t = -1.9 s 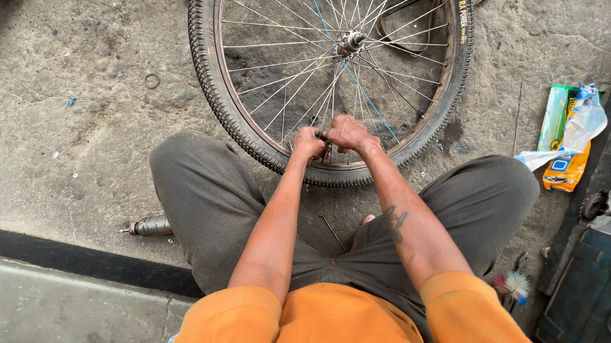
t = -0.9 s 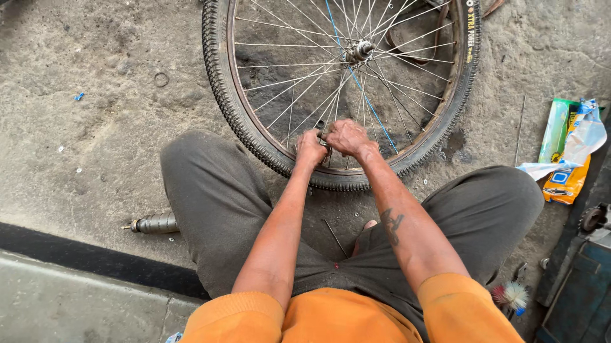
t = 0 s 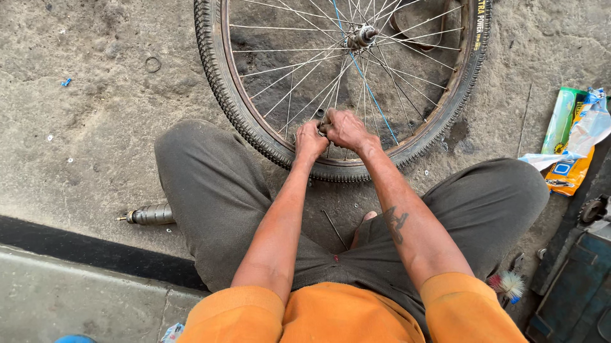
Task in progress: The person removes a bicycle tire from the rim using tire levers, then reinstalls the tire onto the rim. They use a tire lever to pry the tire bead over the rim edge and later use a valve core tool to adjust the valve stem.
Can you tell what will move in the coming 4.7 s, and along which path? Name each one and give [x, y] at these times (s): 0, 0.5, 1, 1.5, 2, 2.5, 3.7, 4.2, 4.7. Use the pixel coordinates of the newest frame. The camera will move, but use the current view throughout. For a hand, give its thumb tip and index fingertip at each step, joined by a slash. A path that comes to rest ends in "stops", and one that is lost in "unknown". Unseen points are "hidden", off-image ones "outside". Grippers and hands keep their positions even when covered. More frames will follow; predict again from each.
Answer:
left hand: [323, 135]/[324, 127] [319, 148]/[311, 123] [322, 147]/[316, 124] [321, 142]/[314, 112] [319, 142]/[315, 112] [315, 142]/[312, 108] stops
right hand: [325, 126]/[332, 125] [323, 128]/[324, 128] [322, 127]/[321, 129] [319, 127]/[326, 133] [322, 127]/[322, 130] [318, 125]/[327, 134] [315, 129]/[322, 132] [320, 126]/[322, 132] [321, 135]/[317, 130]

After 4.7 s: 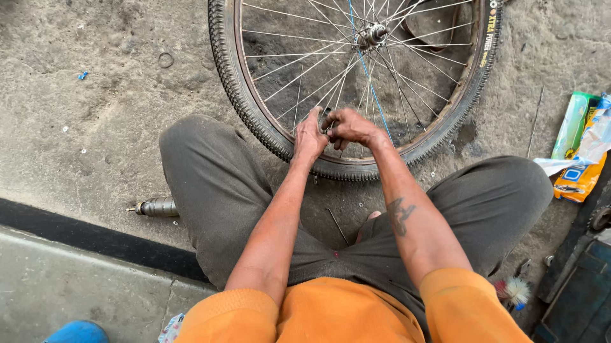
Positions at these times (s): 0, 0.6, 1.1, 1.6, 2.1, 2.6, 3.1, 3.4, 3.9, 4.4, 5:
left hand: [325, 137]/[318, 108] [320, 137]/[320, 103] [309, 145]/[317, 106] [317, 140]/[322, 104] [316, 144]/[322, 109] [317, 142]/[321, 116] [317, 143]/[320, 128] [315, 140]/[316, 115] [316, 139]/[318, 112] stops

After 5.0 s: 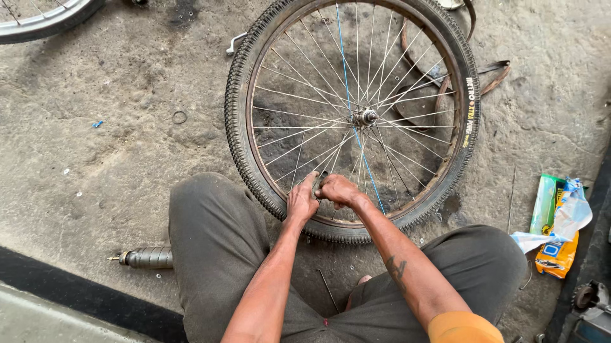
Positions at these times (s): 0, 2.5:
left hand: [311, 199]/[316, 171] [314, 178]/[315, 157]
right hand: [317, 191]/[319, 194] [319, 179]/[320, 175]

